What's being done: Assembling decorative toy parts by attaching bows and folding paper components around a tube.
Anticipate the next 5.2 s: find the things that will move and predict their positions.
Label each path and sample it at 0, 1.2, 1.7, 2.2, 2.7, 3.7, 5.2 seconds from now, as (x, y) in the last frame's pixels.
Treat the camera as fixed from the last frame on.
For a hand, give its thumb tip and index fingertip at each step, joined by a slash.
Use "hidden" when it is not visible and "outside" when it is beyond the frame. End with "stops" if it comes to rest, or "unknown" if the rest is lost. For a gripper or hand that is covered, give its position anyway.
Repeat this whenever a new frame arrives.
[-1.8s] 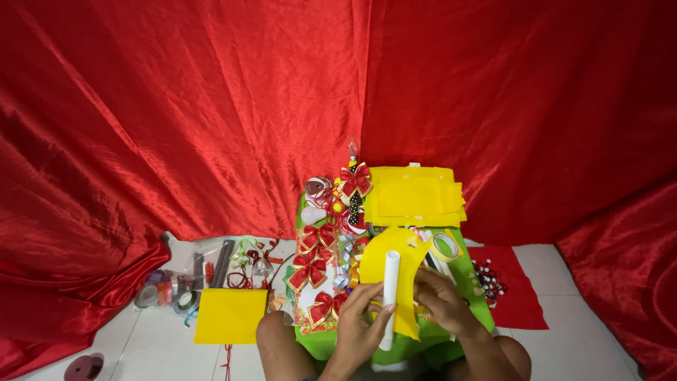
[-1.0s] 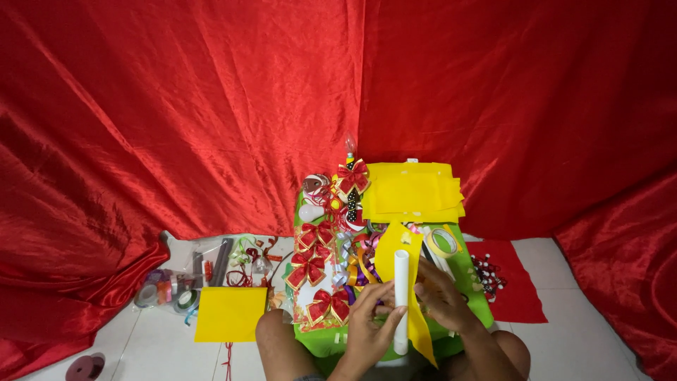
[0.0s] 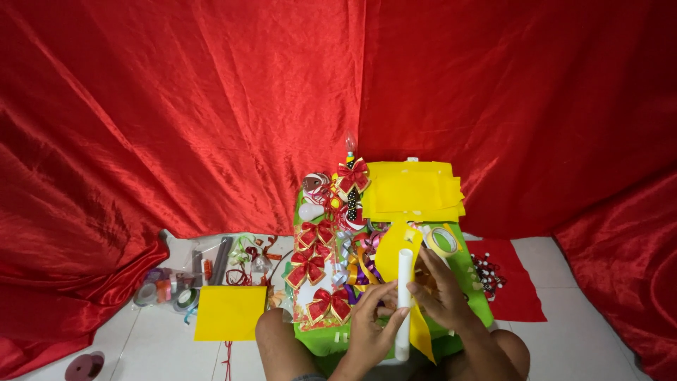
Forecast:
white paper tube: (404, 304) (402, 300) (398, 292) (395, 284) (400, 281) (384, 290) (386, 291)
yellow felt sheet: (413, 288) (408, 287) (395, 278) (381, 274) (381, 271) (363, 290) (371, 300)
left hand: (407, 307)/(398, 280) (404, 304)/(394, 277) (398, 298)/(391, 276) (397, 295)/(391, 276) (394, 291)/(396, 273) (380, 305)/(374, 292) (374, 305)/(369, 292)
right hand: (408, 285)/(411, 249) (410, 296)/(407, 264) (409, 300)/(403, 275) (408, 302)/(403, 270) (406, 297)/(403, 265) (391, 292)/(383, 278) (384, 298)/(388, 277)

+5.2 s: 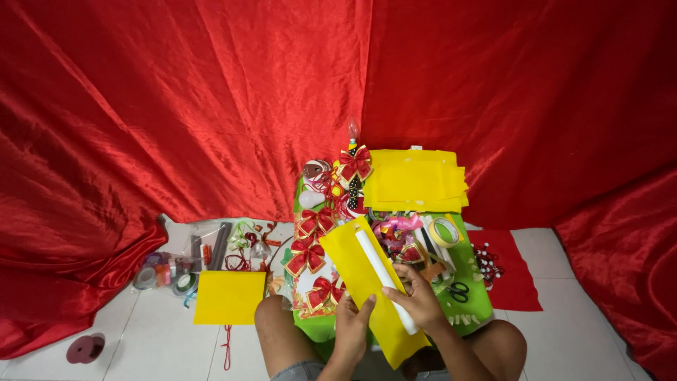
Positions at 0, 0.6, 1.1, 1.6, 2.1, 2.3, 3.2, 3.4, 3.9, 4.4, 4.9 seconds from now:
white paper tube: (386, 282) (389, 276) (386, 267) (379, 275) (373, 276) (371, 276) (394, 278) (396, 281) (391, 282) (388, 283) (385, 292)
yellow felt sheet: (371, 290) (369, 288) (371, 272) (388, 260) (383, 264) (383, 264) (397, 261) (398, 263) (395, 264) (394, 266) (396, 277)
left hand: (374, 295)/(370, 282) (374, 295)/(371, 278) (380, 290)/(375, 286) (381, 270)/(383, 264) (370, 267)/(374, 256) (369, 268)/(369, 256) (352, 270)/(352, 258) (355, 270)/(353, 272) (350, 271)/(350, 265) stops
right hand: (384, 288)/(389, 266) (385, 289)/(391, 269) (393, 291)/(396, 270) (391, 294)/(390, 272) (425, 297)/(404, 285) (417, 293)/(414, 273) (435, 293)/(432, 273) (437, 293)/(432, 272) (431, 296)/(429, 278) (429, 298)/(430, 275) (470, 300)/(458, 296)

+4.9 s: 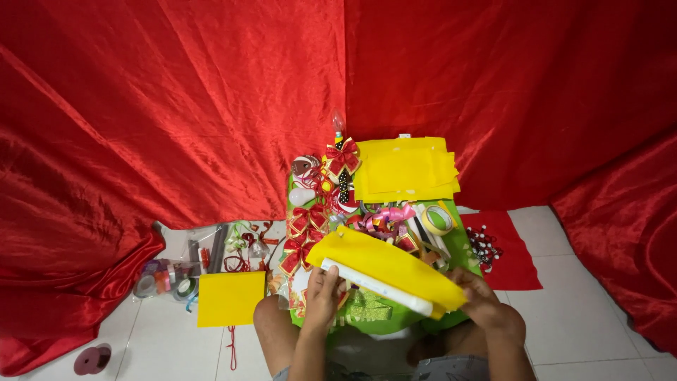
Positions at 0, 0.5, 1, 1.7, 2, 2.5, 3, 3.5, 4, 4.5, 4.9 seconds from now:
white paper tube: (377, 287) (377, 306) (377, 300) (376, 283) (375, 282) (387, 289) (383, 295) (382, 292) (376, 286) (376, 283) (383, 292)
yellow felt sheet: (387, 271) (388, 289) (385, 283) (376, 272) (375, 275) (397, 274) (395, 278) (391, 276) (381, 276) (381, 275) (393, 277)
left hand: (335, 270)/(339, 263) (352, 275)/(355, 275) (355, 272)/(359, 266) (357, 265)/(357, 262) (355, 263)/(357, 255) (352, 270)/(361, 265) (369, 283)/(361, 272) (370, 281)/(360, 269) (372, 277)/(362, 253) (371, 277)/(362, 258) (367, 279)/(363, 265)
right hand: (463, 289)/(451, 285) (413, 298)/(417, 301) (397, 310)/(393, 292) (387, 301)/(395, 279) (387, 297)/(391, 278) (394, 300)/(395, 291) (393, 309)/(393, 299) (391, 307)/(408, 311) (388, 303)/(397, 288) (389, 302)/(399, 289) (391, 307)/(394, 302)

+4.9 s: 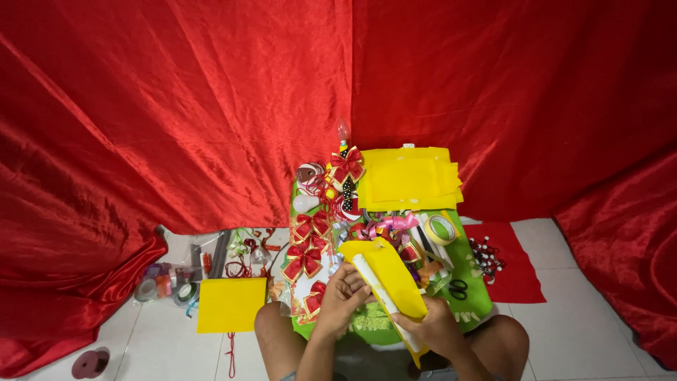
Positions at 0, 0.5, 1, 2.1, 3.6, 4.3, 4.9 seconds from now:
white paper tube: (386, 301) (385, 301) (378, 291) (387, 298) (362, 288) (367, 296) (370, 288)
yellow felt sheet: (396, 286) (392, 284) (384, 280) (398, 281) (370, 282) (378, 285) (378, 272)
left hand: (370, 287)/(366, 273) (371, 287)/(364, 273) (373, 284)/(364, 274) (378, 295)/(377, 274) (356, 281)/(348, 267) (359, 288)/(351, 279) (359, 281)/(347, 269)
right hand: (393, 316)/(397, 312) (391, 317)/(398, 312) (391, 312)/(404, 306) (395, 312)/(395, 305) (408, 298)/(408, 291) (477, 291)/(442, 291) (387, 327)/(390, 300)

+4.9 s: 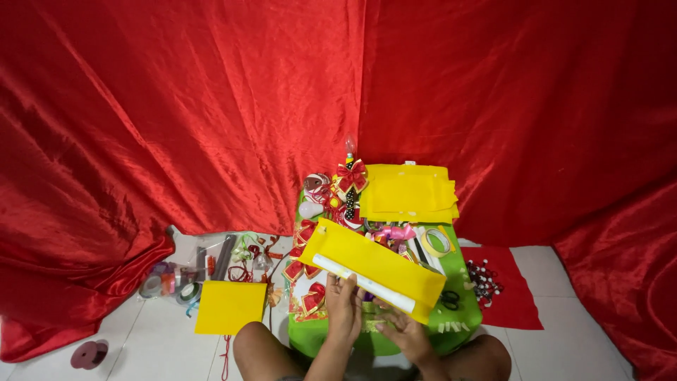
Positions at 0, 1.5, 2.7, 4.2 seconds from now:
left hand: (354, 275)/(344, 264) (336, 278)/(330, 264) (330, 274)/(332, 271) (344, 281)/(339, 268)
right hand: (378, 325)/(383, 300) (406, 285)/(407, 286) (401, 280)/(407, 270) (413, 277)/(416, 275)

